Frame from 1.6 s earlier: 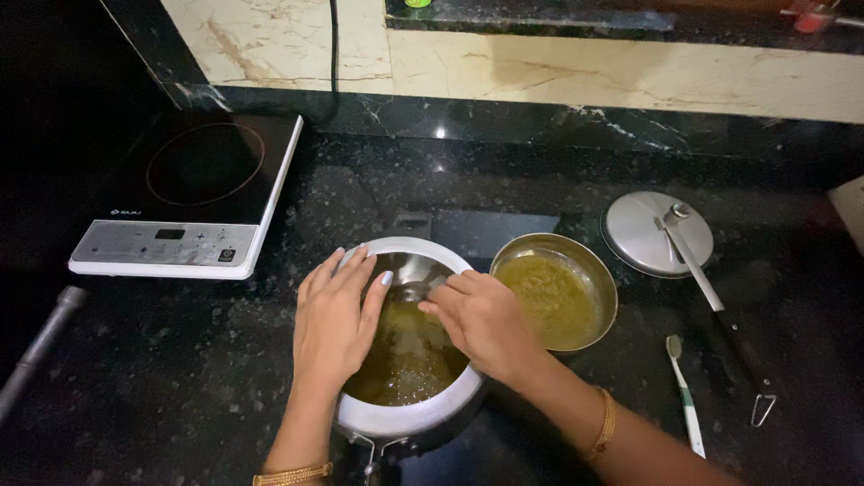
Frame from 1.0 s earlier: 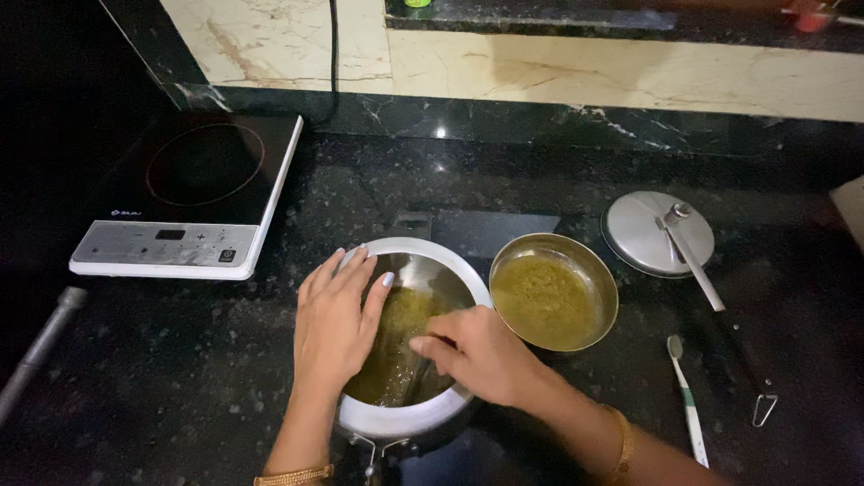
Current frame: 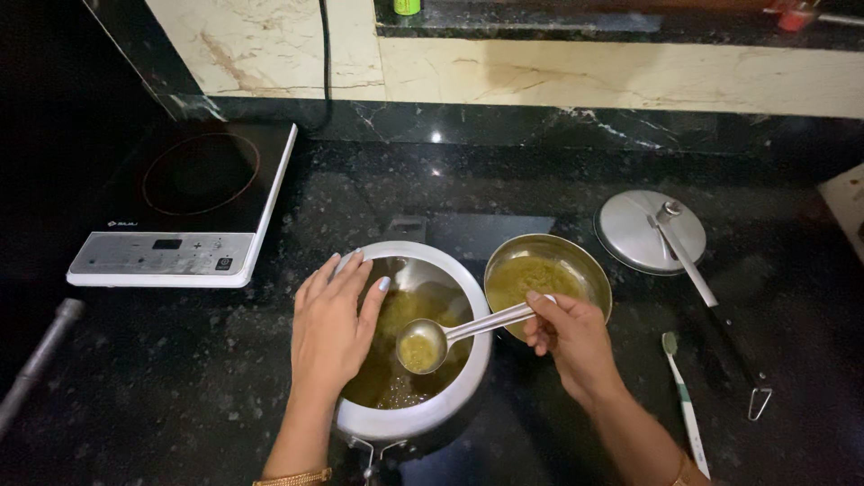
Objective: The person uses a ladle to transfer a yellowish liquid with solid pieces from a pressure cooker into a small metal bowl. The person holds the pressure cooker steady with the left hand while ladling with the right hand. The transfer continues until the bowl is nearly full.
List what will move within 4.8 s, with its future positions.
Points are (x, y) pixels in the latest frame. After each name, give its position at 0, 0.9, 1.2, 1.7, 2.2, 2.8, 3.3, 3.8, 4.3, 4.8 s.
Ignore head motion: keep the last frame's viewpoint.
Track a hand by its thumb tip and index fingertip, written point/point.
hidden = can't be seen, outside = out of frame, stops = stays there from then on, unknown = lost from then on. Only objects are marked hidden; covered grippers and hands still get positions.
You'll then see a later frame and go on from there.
steel ladle: (466, 331) (533, 278) (583, 284) (577, 290) (564, 290) (425, 298) (415, 303) (403, 361) (417, 366) (449, 319)
right hand: (536, 296)/(529, 315) (620, 271)/(609, 282) (669, 279)/(655, 289) (641, 294)/(631, 294) (605, 306)/(606, 300) (441, 306)/(448, 298) (418, 317)/(429, 313) (406, 350)/(414, 348) (423, 342)/(417, 341) (515, 311)/(502, 306)

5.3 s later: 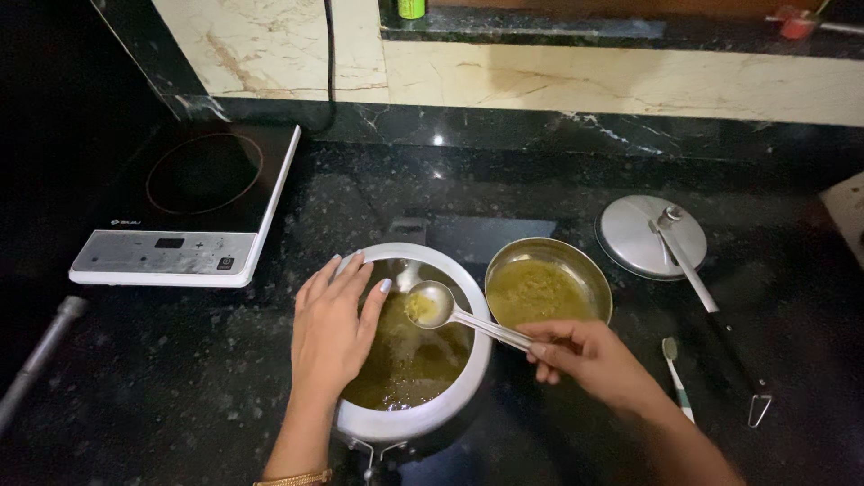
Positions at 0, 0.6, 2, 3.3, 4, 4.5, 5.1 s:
steel ladle: (470, 320) (472, 322) (479, 322) (595, 298) (593, 295) (438, 304) (407, 351)
right hand: (535, 346)/(519, 334) (530, 357)/(521, 354) (530, 351)/(527, 350) (643, 334)/(643, 332) (646, 319)/(636, 314) (466, 300)/(460, 287) (417, 349)/(406, 345)

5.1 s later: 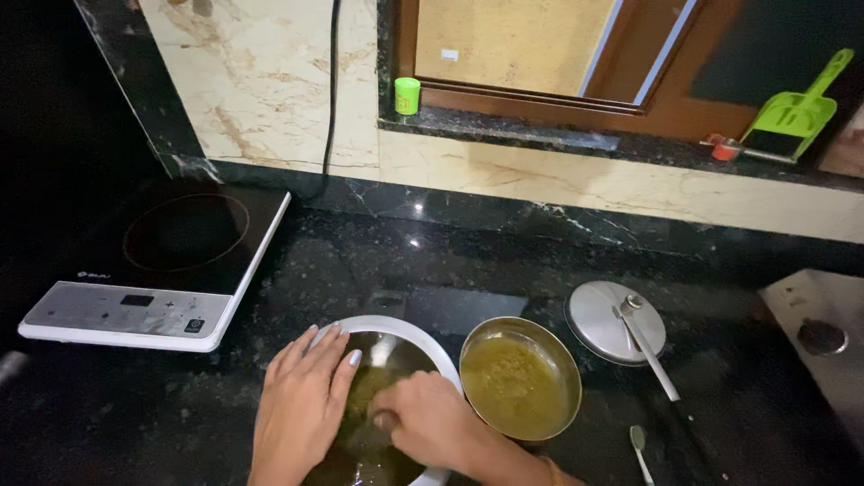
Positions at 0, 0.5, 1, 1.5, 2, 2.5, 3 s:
steel ladle: (378, 427) (386, 450) (436, 395) (487, 372) (554, 365) (535, 371) (461, 359)
right hand: (389, 425)/(377, 419) (409, 419)/(401, 425) (496, 382)/(479, 385) (553, 377)/(533, 376) (609, 382)/(594, 379) (593, 394)/(581, 376) (523, 365)/(509, 352)

